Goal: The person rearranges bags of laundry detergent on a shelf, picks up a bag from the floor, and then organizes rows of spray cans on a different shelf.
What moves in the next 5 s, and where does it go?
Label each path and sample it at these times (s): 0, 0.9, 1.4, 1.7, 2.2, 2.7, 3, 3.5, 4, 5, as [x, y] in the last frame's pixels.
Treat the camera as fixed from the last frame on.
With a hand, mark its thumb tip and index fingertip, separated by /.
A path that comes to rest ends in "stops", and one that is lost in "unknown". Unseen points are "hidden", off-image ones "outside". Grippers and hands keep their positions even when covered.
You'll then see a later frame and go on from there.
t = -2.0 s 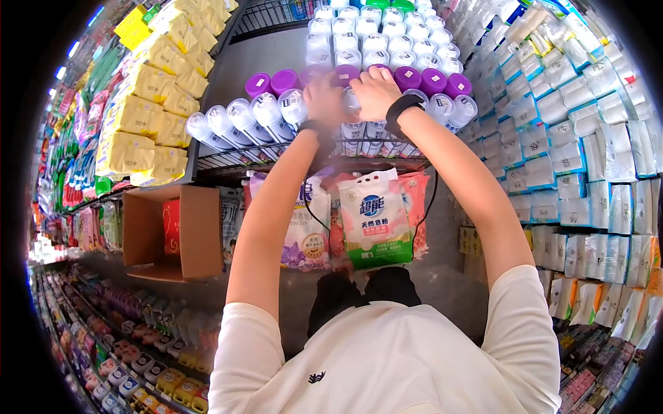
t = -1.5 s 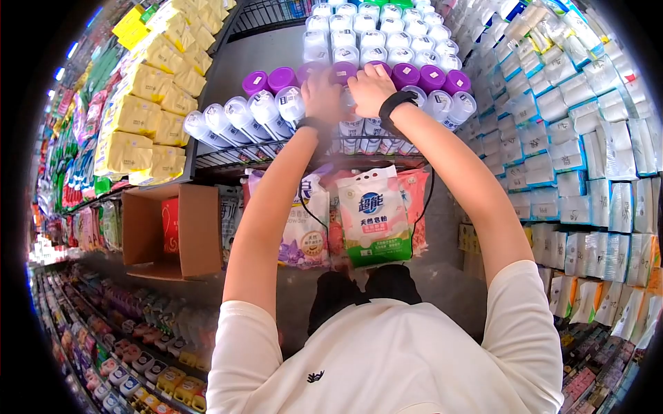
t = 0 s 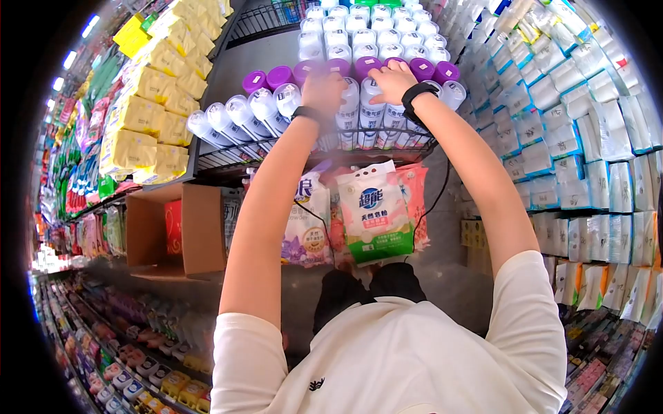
white spray can with clear cap: [396, 109] [394, 112] [397, 111] [397, 109] [400, 101] [418, 75] [427, 56] [317, 148] [305, 162] [336, 125]
white spray can with clear cap: [372, 107] [372, 107] [372, 107] [372, 107] [374, 101] [398, 110] [388, 107] [374, 103] [378, 102] [398, 104]
left hand: [338, 102]/[346, 87] [343, 100]/[344, 86] [344, 100]/[344, 86] [345, 101]/[344, 87] [385, 119]/[377, 96] [422, 100]/[395, 68] [434, 88]/[404, 55] [347, 174]/[308, 148] [334, 183]/[297, 160] [360, 154]/[327, 120]
right hand: [373, 102]/[375, 77] [372, 103]/[370, 74] [399, 103]/[386, 76] [409, 99]/[392, 80] [412, 98]/[395, 76] [435, 75]/[408, 50] [445, 51]/[422, 15] [372, 120]/[391, 99] [369, 115]/[389, 101] [398, 102]/[400, 82]

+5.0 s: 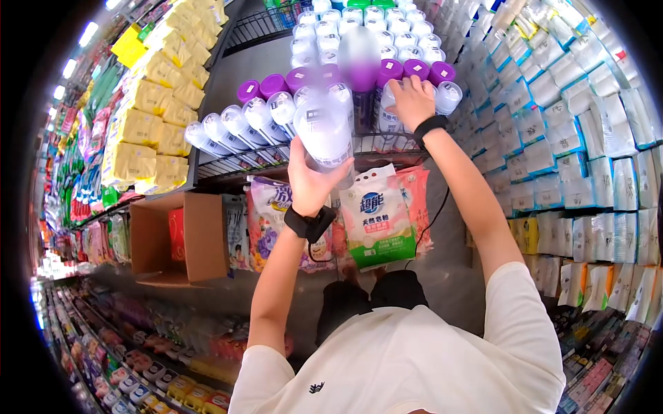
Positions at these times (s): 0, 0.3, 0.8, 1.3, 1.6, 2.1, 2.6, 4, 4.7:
white spray can with clear cap: [324, 135] [334, 113] [375, 71] [373, 65] [376, 69] [367, 97] [366, 109] hidden hidden
left hand: [351, 163]/[316, 130] [361, 140]/[324, 105] [393, 96]/[362, 54] [390, 87]/[358, 49] [390, 94]/[361, 63] [370, 107]/[355, 75] [354, 123]/[342, 88] [218, 215]/[196, 195] [312, 264]/[311, 254]
right hand: [392, 106]/[393, 85] [395, 104]/[389, 80] [394, 103]/[391, 81] [392, 87]/[393, 39] [382, 80]/[392, 22] [367, 100]/[367, 72] [365, 108]/[365, 82] [310, 135]/[309, 107] [313, 115]/[306, 94]

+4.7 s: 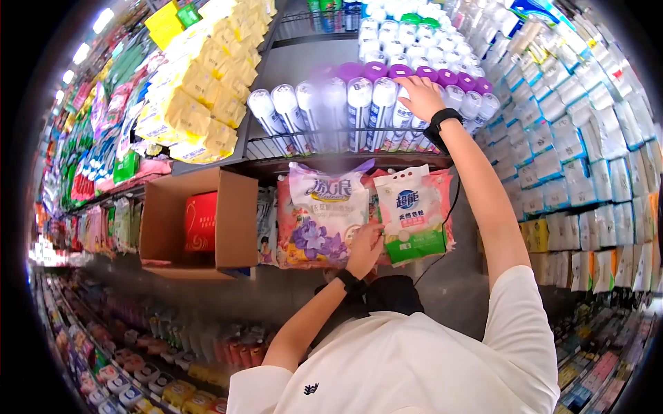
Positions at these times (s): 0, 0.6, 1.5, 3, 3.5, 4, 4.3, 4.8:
left hand: [381, 239]/[381, 228] [360, 157]/[359, 143] [370, 96]/[364, 78] [360, 99]/[370, 81] [365, 97]/[357, 76] [359, 97]/[361, 81] stops
right hand: [401, 99]/[396, 81] [381, 95]/[381, 77] [379, 96]/[390, 79] [379, 97]/[379, 75] [379, 98]/[379, 76] [380, 98]/[378, 77] [379, 98]/[379, 77] [377, 97]/[383, 79]

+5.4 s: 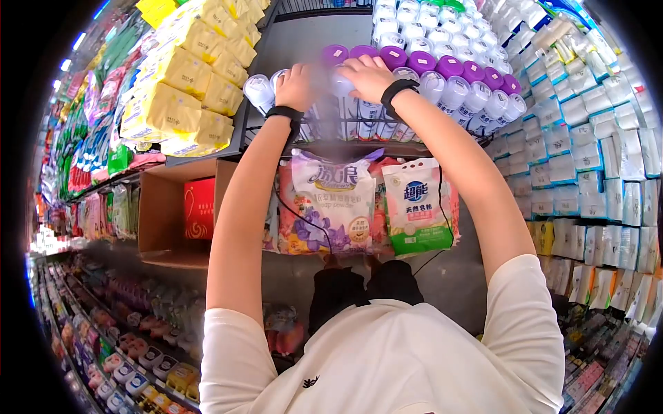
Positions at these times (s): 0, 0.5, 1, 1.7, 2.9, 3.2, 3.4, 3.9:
left hand: [326, 89]/[311, 64] [322, 88]/[316, 66] [310, 89]/[322, 67] [323, 88]/[313, 65] [318, 95]/[322, 65] stops
right hand: [352, 92]/[338, 71] [346, 86]/[333, 68] [337, 89]/[341, 67] [340, 86]/[335, 69] [332, 87]/[342, 67] stops

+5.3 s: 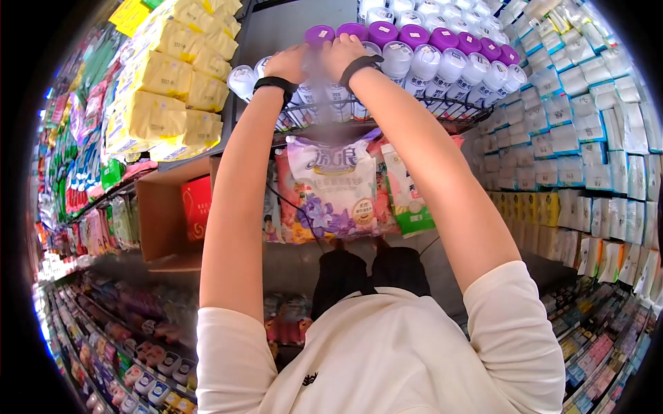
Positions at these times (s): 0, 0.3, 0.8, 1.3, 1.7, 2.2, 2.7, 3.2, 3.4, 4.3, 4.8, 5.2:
left hand: [305, 73]/[307, 44] [304, 76]/[306, 45] [308, 76]/[309, 45] [312, 79]/[303, 40] [253, 83]/[223, 59] [253, 86]/[239, 67] [247, 92]/[246, 60] [247, 90]/[247, 62] [248, 92]/[251, 61] [246, 91]/[248, 63] [247, 87]/[252, 59] [245, 93]/[247, 58]
right hand: [329, 64]/[333, 45] [329, 70]/[335, 48] [331, 67]/[334, 47] [327, 74]/[331, 51] [286, 74]/[272, 47] [271, 81]/[254, 66] [266, 83]/[255, 62] [263, 84]/[263, 62] [262, 86]/[266, 60] [271, 79]/[264, 65] stops

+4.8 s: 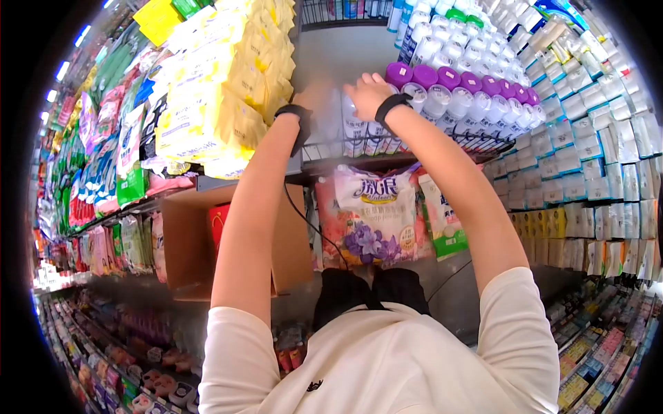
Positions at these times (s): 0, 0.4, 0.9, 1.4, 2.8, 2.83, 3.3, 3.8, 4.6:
left hand: [326, 112]/[330, 84] [329, 117]/[331, 82] [366, 178]/[372, 132] [424, 324]/[451, 304] [592, 246]/[598, 238] [594, 246]/[599, 238] [607, 226]/[610, 217] [608, 212]/[609, 201] [581, 127]/[579, 117]
right hand: [361, 109]/[352, 94] [359, 106]/[350, 90] [389, 226]/[397, 199] [442, 296]/[447, 283] [571, 264]/[569, 259] [573, 259]/[571, 254] [580, 217]/[578, 211] [580, 201]/[577, 193] [558, 110]/[554, 100]

